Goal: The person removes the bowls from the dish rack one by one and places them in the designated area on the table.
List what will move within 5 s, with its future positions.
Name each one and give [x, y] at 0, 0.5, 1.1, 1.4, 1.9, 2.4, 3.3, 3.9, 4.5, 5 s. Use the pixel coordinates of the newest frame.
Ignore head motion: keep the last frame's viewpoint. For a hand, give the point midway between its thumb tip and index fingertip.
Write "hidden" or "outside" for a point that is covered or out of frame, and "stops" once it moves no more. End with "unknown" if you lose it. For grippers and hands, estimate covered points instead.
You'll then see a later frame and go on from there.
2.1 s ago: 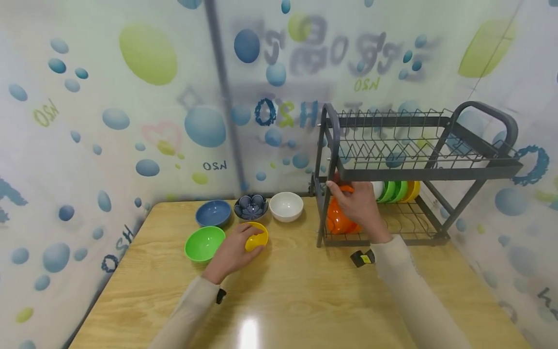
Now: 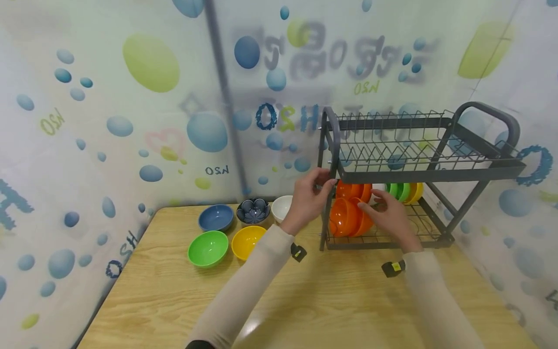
orange plastic bowl: [363, 217] [363, 217] [362, 217] [363, 216] [369, 207] [372, 205] [353, 213] [339, 226] [321, 237] [310, 228]
left hand: [331, 178] [331, 179] [331, 179] [330, 180] [330, 180] [331, 180] [327, 186] [329, 238] [317, 262] [305, 253]
right hand: [362, 197] [360, 210] [361, 212] [362, 210] [370, 203] [380, 197] [367, 208] [348, 216] [331, 223] [325, 220]

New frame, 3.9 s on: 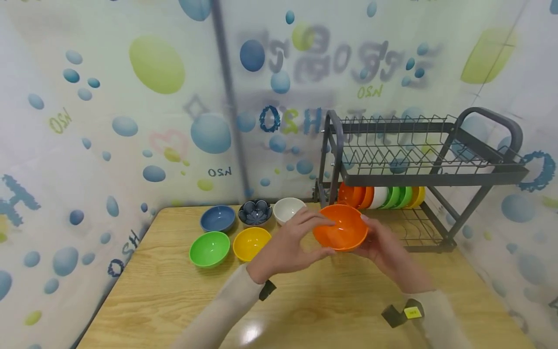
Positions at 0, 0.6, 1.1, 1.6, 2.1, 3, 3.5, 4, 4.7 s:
orange plastic bowl: [341, 228] [324, 238] [312, 230] [296, 217] [291, 223] [294, 240] [296, 243] [297, 243] [302, 245]
left hand: [331, 240] [319, 264] [307, 255] [293, 240] [288, 244] [291, 258] [291, 261] [296, 256] [302, 235]
right hand: [350, 218] [333, 225] [327, 223] [333, 209] [329, 190] stops

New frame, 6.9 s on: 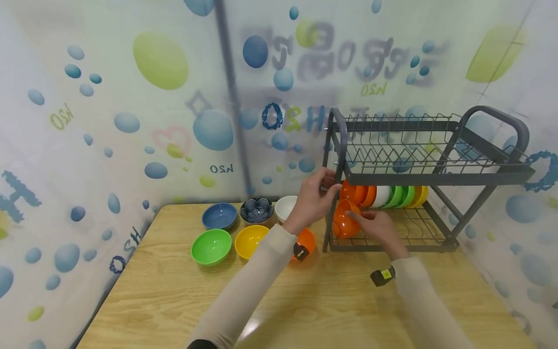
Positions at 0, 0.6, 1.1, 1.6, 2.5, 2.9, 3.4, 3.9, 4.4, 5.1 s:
orange plastic bowl: [346, 220] [347, 219] [352, 214] [353, 212] [362, 215] [359, 220] [342, 229] [327, 237] [321, 232] [297, 213]
right hand: [350, 214] [349, 213] [355, 208] [361, 205] [373, 209] [372, 212] [352, 219] [335, 225] [331, 220] [338, 200]

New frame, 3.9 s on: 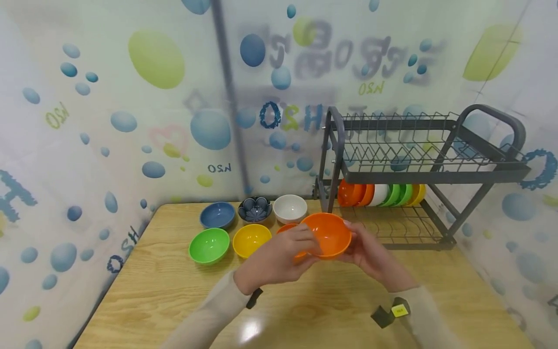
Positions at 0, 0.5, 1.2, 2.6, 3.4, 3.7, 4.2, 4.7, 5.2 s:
orange plastic bowl: [325, 236] [318, 231] [295, 212] [295, 235] [296, 238] [296, 238] [302, 240] stops
left hand: [317, 260] [310, 256] [290, 237] [289, 254] [291, 254] [293, 250] [299, 236] [313, 208] [327, 184]
right hand: [333, 224] [329, 219] [336, 199] [329, 186] [328, 187] [328, 186] [328, 187] [331, 184] [335, 183]

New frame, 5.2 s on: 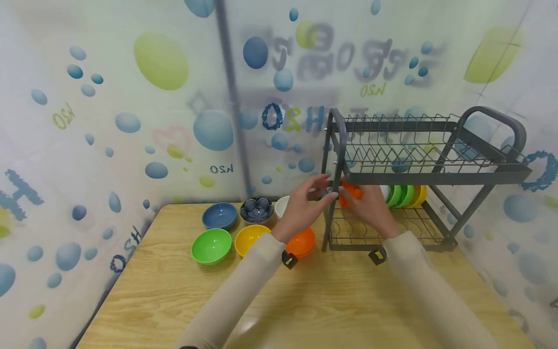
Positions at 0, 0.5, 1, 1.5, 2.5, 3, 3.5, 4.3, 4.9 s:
orange plastic bowl: [347, 195] [347, 195] [345, 195] [344, 195] [347, 195] [348, 189] [350, 188] [355, 193] [367, 199]
right hand: [336, 184] [339, 194] [347, 196] [349, 193] [347, 194] [350, 193] [349, 189] [368, 199] [382, 210]

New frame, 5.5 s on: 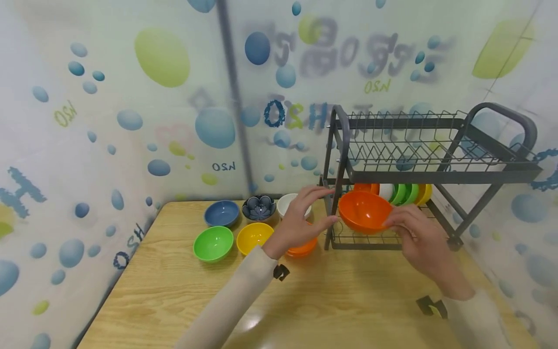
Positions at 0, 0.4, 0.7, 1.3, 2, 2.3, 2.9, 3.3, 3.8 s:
orange plastic bowl: [366, 211] [347, 225] [335, 230] [321, 229] [301, 211] [294, 213] [295, 224] [296, 231] [297, 234]
left hand: [332, 205] [331, 235] [320, 247] [307, 248] [291, 233] [287, 235] [289, 242] [291, 247] [292, 251]
right hand: [382, 225] [363, 237] [349, 242] [339, 240] [343, 193] [334, 180] stops

